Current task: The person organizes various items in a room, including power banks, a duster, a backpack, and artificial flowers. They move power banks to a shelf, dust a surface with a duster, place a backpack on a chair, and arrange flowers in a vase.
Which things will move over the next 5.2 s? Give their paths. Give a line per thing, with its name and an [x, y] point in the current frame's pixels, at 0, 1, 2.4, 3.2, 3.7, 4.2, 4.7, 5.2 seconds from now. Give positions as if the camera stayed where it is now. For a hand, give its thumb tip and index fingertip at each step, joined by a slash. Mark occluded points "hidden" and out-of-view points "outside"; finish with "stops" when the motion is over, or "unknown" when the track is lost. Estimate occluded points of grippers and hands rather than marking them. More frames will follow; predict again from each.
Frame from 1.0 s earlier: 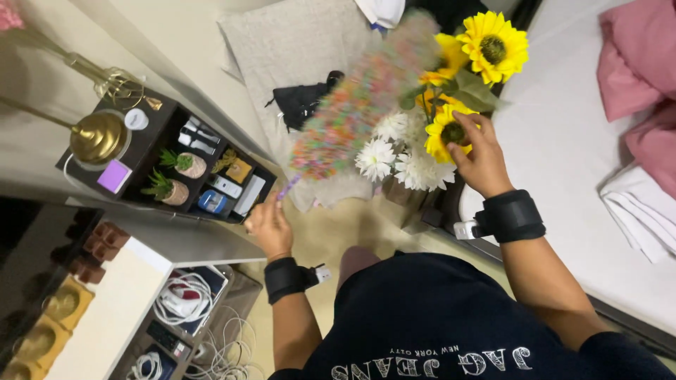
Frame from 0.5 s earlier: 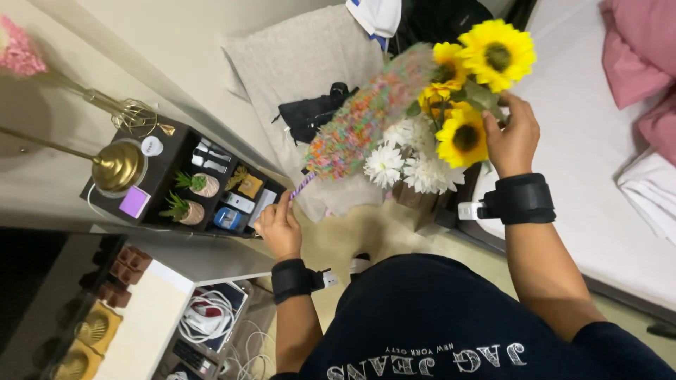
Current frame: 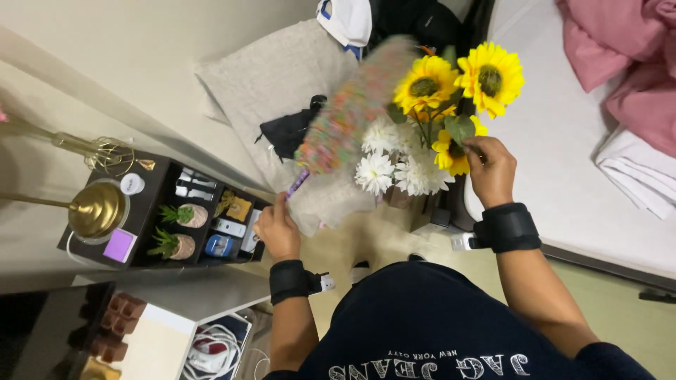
multicolored feather duster: [346, 114] [384, 99] [331, 120] [361, 143] [340, 133] [466, 167] [445, 175] [451, 179]
left hand: [284, 210]/[283, 194] [287, 200]/[289, 183] [273, 209]/[272, 196] [309, 196]/[315, 176] [292, 195]/[292, 184] [332, 192]/[330, 187] [341, 204]/[336, 202] [340, 202]/[336, 202]
right hand: [468, 149]/[467, 142] [471, 153]/[470, 144] [478, 156]/[479, 150] [488, 161]/[491, 155] [475, 161]/[497, 141] [457, 185]/[463, 169] [458, 192]/[461, 176] [466, 195]/[468, 176]

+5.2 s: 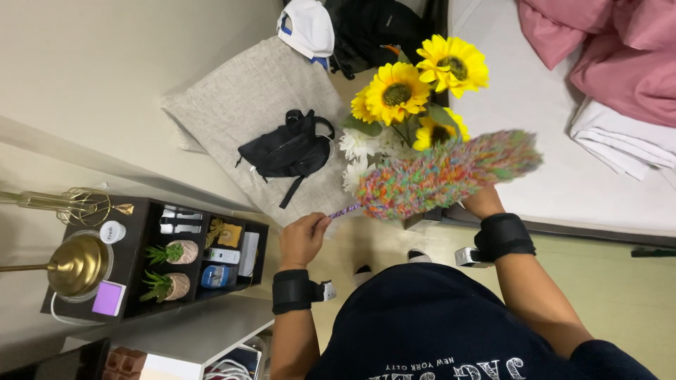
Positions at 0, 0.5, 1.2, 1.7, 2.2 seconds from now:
multicolored feather duster: [435, 177] [424, 192] [384, 218] [380, 201] [367, 193]
left hand: [329, 218]/[325, 218] [326, 228]/[321, 225] [302, 251]/[296, 250] [305, 240]/[300, 239] [298, 244]/[293, 244]
right hand: [452, 188]/[450, 169] [466, 193]/[464, 173] [458, 199]/[464, 185] [441, 209]/[446, 185] [443, 212]/[446, 186]

